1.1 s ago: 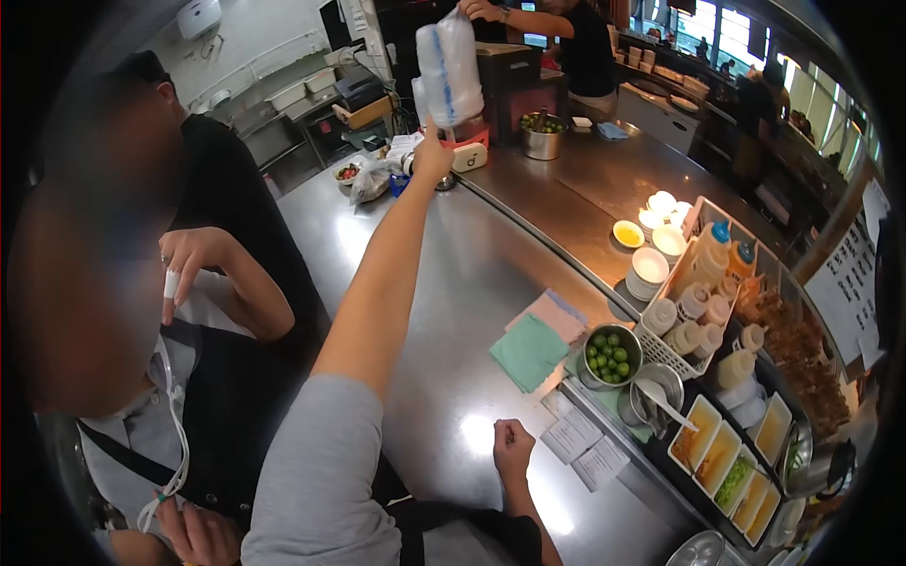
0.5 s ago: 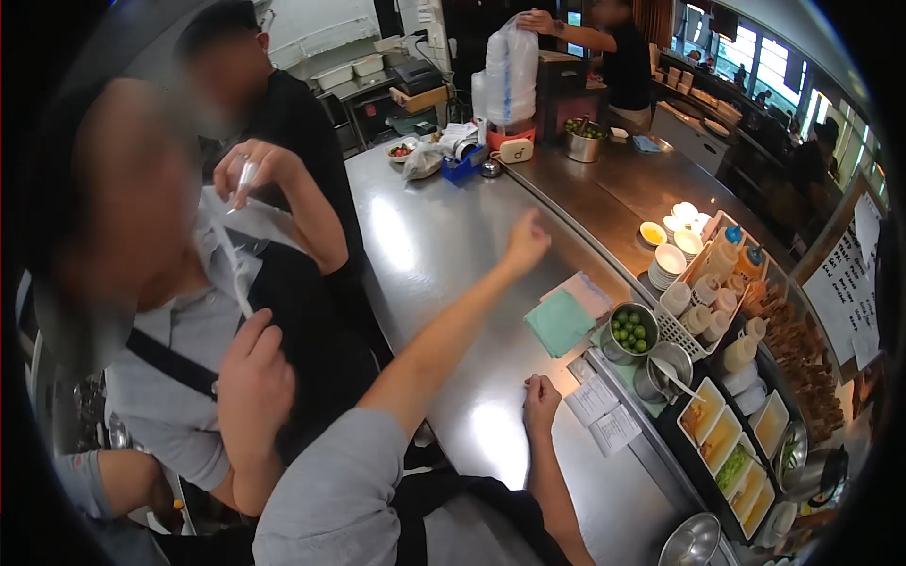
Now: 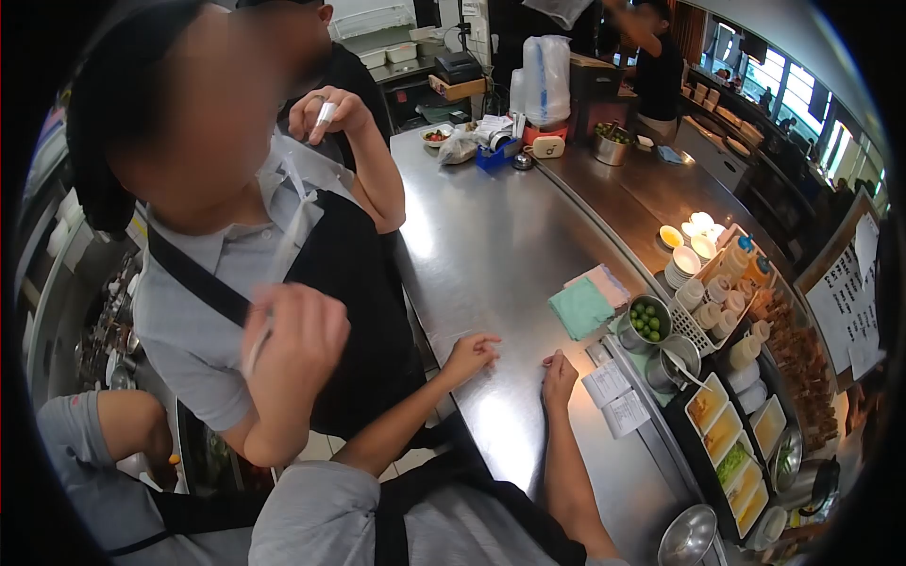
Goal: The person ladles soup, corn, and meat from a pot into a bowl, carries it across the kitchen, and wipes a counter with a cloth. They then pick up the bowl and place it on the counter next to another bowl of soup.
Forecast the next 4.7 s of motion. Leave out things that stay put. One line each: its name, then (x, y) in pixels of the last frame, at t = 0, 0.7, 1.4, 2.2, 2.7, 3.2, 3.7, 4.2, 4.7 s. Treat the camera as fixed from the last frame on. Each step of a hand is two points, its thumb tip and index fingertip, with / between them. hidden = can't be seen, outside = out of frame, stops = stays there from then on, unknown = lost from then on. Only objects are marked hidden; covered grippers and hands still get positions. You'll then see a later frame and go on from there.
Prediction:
left hand: (494, 350)/(498, 341) (428, 367)/(432, 339) (592, 180)/(571, 135) (543, 393)/(546, 383) (551, 341)/(551, 324) (597, 185)/(564, 147) (595, 252)/(578, 217) (554, 170)/(546, 129) (568, 377)/(565, 382)
right hand: (559, 352)/(547, 365) (558, 353)/(548, 364) (582, 470)/(579, 476) (581, 468)/(578, 475) (581, 467)/(576, 475) (582, 466)/(578, 473) stops

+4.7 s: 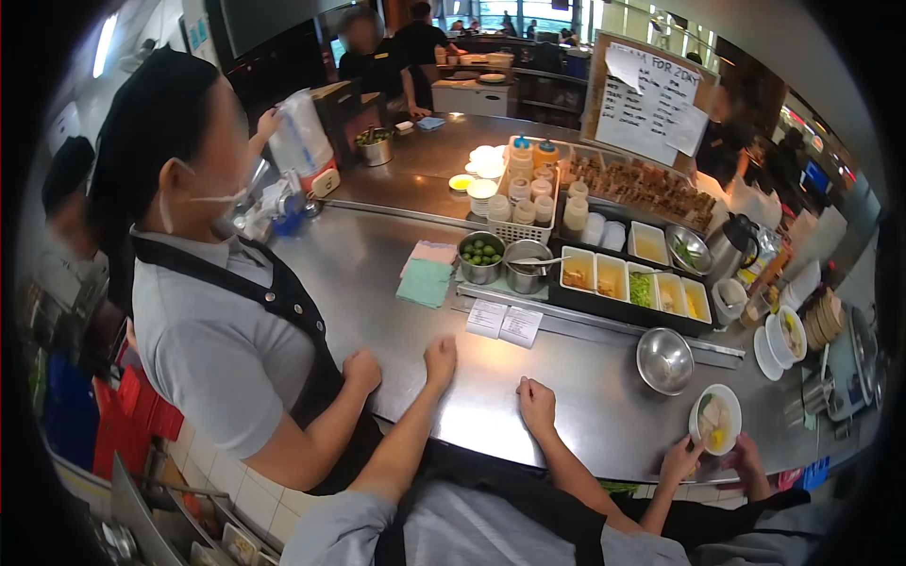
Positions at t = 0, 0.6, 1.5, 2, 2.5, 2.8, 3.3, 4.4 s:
clear plastic bag: hidden hidden hidden hidden hidden hidden (374, 257) (643, 559)
left hand: (451, 335)/(452, 340) (427, 310)/(425, 302) (378, 255)/(366, 243) (380, 253)/(367, 242) (378, 246)/(353, 235) (370, 244)/(337, 237) (396, 270)/(385, 257) (631, 565)/(658, 551)

